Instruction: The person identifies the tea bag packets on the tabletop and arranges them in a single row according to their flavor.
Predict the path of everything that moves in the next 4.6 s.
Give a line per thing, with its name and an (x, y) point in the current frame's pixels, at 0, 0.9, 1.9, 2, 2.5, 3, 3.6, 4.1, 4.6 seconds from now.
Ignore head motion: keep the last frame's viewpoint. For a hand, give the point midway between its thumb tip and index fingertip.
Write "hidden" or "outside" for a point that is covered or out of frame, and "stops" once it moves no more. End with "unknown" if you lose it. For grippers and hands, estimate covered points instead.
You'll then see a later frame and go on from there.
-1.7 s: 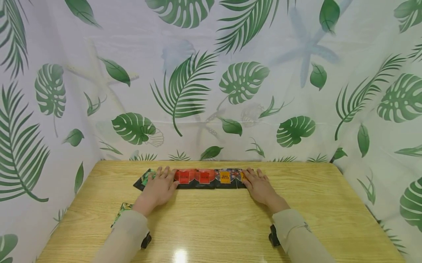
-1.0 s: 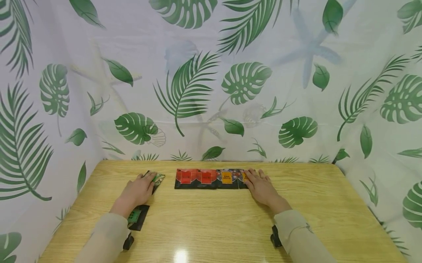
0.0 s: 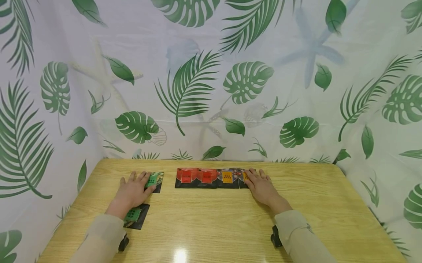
green and black tea bag packet: (152, 182) (153, 182) (156, 181) (157, 181) (162, 180) hidden hidden hidden (166, 179)

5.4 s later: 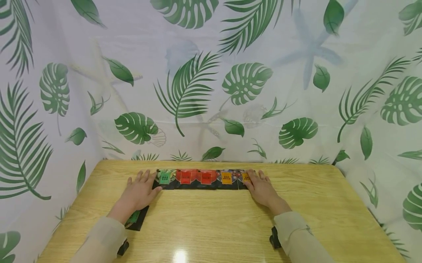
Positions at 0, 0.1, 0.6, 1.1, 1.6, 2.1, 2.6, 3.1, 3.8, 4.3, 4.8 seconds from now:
green and black tea bag packet: (133, 217) (133, 217) (133, 217) (133, 217) (132, 217) (132, 216) (132, 214) (131, 210) (131, 206) (132, 202) (134, 197)
left hand: (170, 175) (168, 176) (157, 184) (148, 193) (147, 201) (149, 204) (146, 201) (142, 201) (145, 199) (147, 195) (148, 191)

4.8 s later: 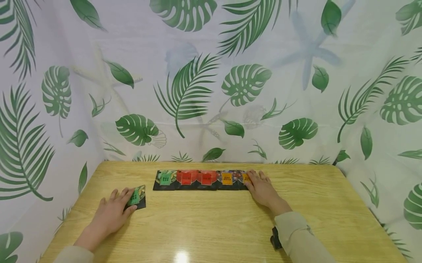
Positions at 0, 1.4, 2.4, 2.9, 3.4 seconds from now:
green and black tea bag packet: (134, 198) (140, 188) (143, 182) (144, 181) (146, 180)
left hand: (149, 192) (154, 183) (158, 177) stops

